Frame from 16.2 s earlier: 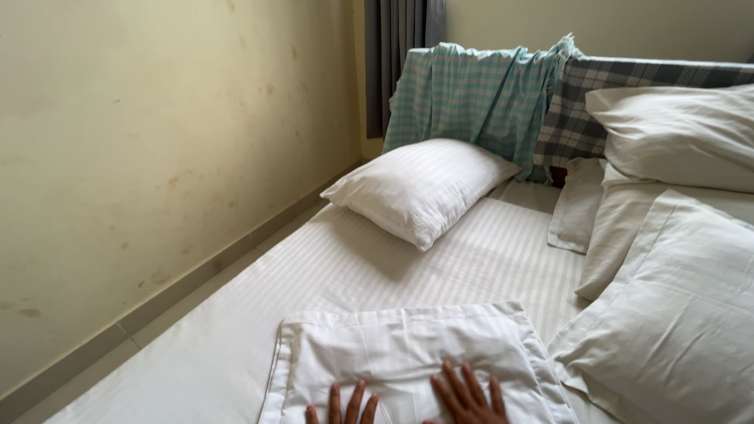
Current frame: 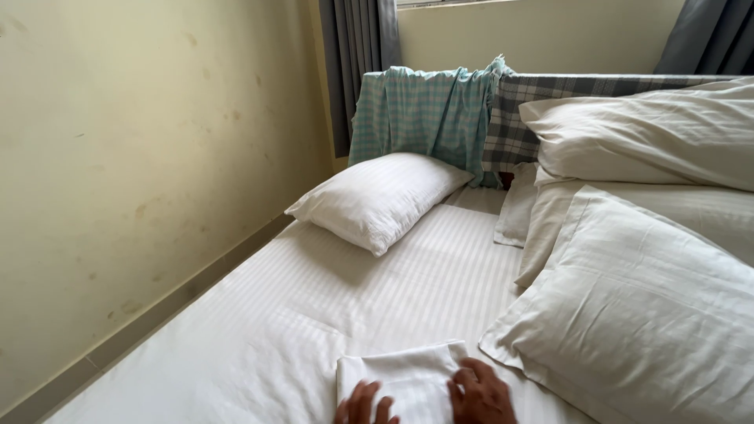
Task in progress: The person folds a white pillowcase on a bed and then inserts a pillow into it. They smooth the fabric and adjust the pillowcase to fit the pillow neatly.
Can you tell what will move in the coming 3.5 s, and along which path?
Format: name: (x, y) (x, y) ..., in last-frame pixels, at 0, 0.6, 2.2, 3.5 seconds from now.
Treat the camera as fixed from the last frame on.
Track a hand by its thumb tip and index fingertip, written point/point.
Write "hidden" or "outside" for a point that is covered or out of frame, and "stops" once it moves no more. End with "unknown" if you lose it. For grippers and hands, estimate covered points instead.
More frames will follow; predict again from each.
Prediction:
white pillowcase: (410, 383) (406, 390) (403, 387) (352, 351)
left hand: (401, 420)/(388, 403) outside/(392, 397) (370, 416)/(344, 390) (288, 342)/(279, 361)
right hand: (448, 389)/(456, 376) (433, 370)/(444, 336) (443, 380)/(453, 349) (413, 343)/(419, 314)

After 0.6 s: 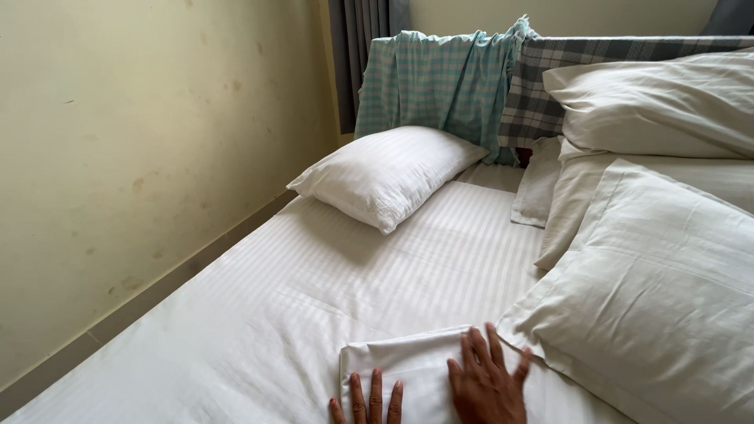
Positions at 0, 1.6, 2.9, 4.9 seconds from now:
white pillowcase: (415, 377) (411, 373) (358, 335) outside
left hand: (404, 417)/(399, 382) (375, 401)/(348, 372) (289, 323)/(280, 341) outside
right hand: (445, 358)/(458, 322) (455, 368)/(467, 336) (426, 331)/(432, 299) outside

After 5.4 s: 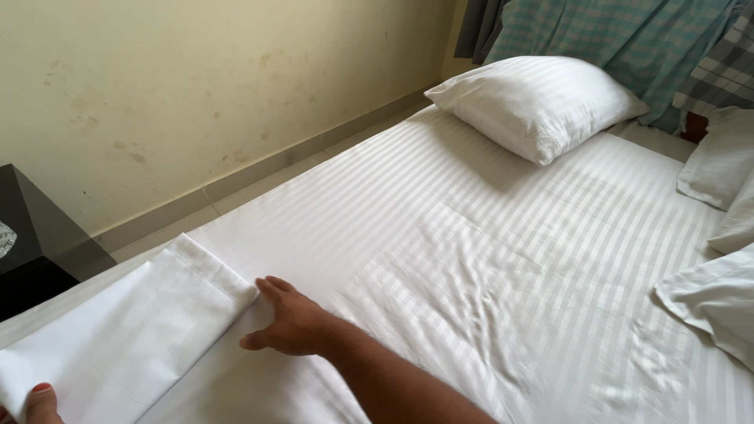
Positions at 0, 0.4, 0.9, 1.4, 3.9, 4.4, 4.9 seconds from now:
white pillowcase: (155, 330) (201, 311) (201, 311) hidden hidden hidden hidden
white pillow in flanged case: (719, 300) (719, 300) (719, 300) (719, 300) (489, 263) (524, 269) (585, 281)
right hand: (247, 346)/(266, 282) (450, 342)/(461, 292) (739, 391)/outside outside outside/(722, 376) unknown

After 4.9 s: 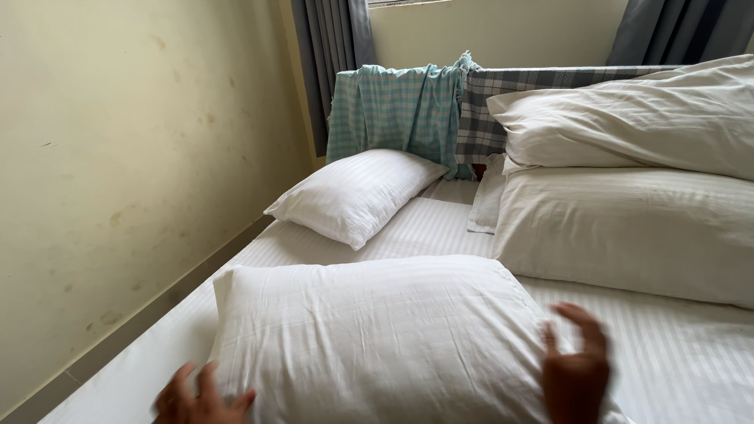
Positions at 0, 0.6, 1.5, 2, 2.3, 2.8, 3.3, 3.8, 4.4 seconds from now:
left hand: (271, 414)/(226, 373) (319, 405)/(286, 360) (343, 335)/(318, 299) (295, 291)/(262, 290) (273, 277)/(256, 264) (269, 272)/(242, 278) (390, 322)/(354, 286) stops
right hand: (545, 326)/(558, 312) (439, 345)/(448, 301) (427, 352)/(437, 311) (425, 357)/(434, 315) (425, 357)/(437, 315) (425, 357)/(438, 314) (427, 357)/(439, 314) (389, 303)/(389, 280) (511, 282)/(523, 285)

